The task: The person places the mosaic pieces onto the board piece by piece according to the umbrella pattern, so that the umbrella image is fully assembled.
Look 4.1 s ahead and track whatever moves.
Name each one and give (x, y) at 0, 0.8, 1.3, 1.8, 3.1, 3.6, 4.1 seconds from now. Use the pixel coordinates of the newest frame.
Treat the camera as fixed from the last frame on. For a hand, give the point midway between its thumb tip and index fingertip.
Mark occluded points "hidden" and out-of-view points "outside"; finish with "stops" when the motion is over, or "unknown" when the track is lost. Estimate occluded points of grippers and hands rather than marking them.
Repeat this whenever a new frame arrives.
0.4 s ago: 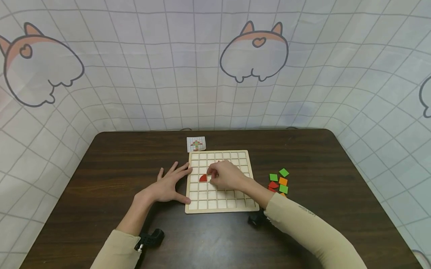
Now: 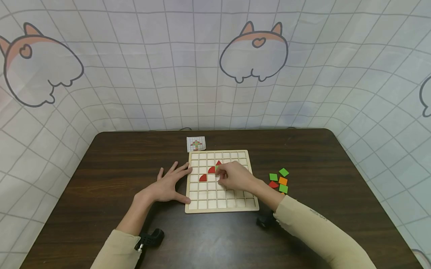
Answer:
green square tile: (273, 177) (273, 177) (273, 177) (273, 177) (264, 172) (263, 171) (257, 170)
right hand: (217, 177) (235, 176) (253, 171) (267, 170) (263, 171) (262, 171) (257, 170)

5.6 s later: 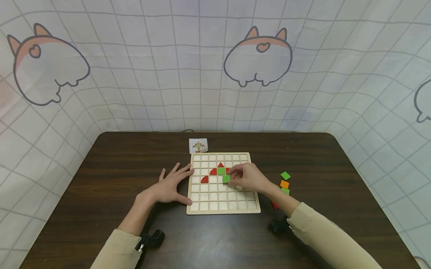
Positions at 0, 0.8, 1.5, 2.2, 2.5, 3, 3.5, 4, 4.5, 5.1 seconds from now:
green square tile: (226, 179) (219, 178) (214, 178) stops
orange square tile: (284, 185) (284, 185) (284, 185) (284, 185) (284, 185) (284, 185) (284, 185) (284, 185) (284, 181) (271, 176)
right hand: (227, 179) (219, 177) (215, 178) (217, 178) (226, 177) (247, 174) (264, 173) (278, 175) (280, 178) (267, 173)

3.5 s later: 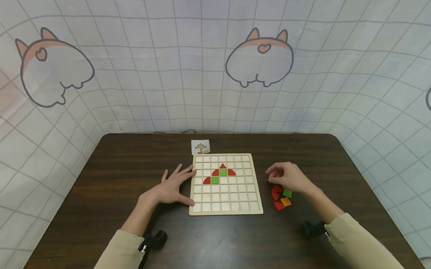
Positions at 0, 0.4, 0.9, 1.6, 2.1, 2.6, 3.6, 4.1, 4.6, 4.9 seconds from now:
orange square tile: (286, 186) (286, 186) (285, 184) (273, 179) (268, 176) (267, 173) (247, 174) (238, 177) (230, 178) (227, 179)
right hand: (265, 176) (280, 178) (282, 181) (269, 176) (266, 174) (265, 173) (245, 175) (237, 177) (231, 178) (228, 179)

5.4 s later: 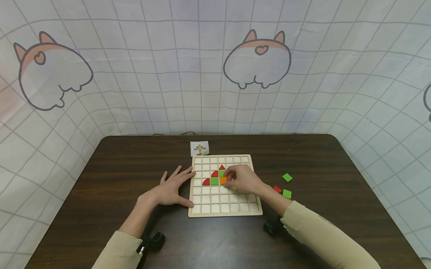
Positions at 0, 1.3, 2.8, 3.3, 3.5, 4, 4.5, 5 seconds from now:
green square tile: (287, 177) (287, 177) (287, 177) (287, 177) (286, 177) (285, 177) (280, 172) (271, 171)
right hand: (223, 180) (241, 181) (286, 174) (285, 175) (283, 175) (283, 176) (278, 173) (270, 171)

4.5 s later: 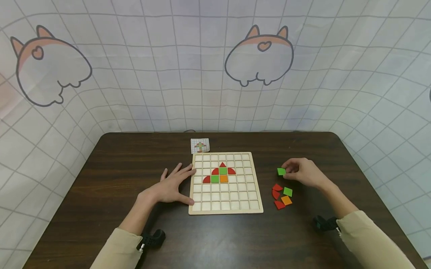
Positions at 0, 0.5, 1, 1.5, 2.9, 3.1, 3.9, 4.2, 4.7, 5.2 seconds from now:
green square tile: (281, 171) (272, 170) (263, 170) (253, 172) (234, 178) stops
right hand: (279, 171) (271, 170) (262, 170) (252, 172) (234, 177) (233, 177) (240, 176) (248, 176) (262, 175) (271, 183)

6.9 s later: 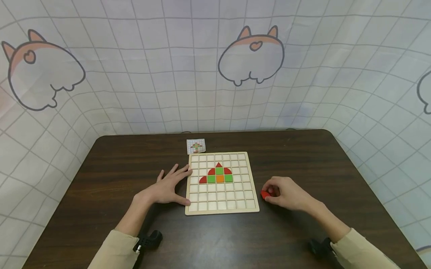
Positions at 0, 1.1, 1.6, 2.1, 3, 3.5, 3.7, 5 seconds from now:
red quarter-circle tile: (265, 195) (237, 178) (237, 179) (237, 179) (237, 179) (237, 179) (237, 179) hidden
green square tile: (283, 191) (283, 191) (283, 191) (283, 189) (282, 184) (279, 179) (274, 178) (229, 186)
right hand: (261, 193) (236, 175) (263, 174) (280, 184) (281, 184) (278, 178) (273, 177) (230, 185)

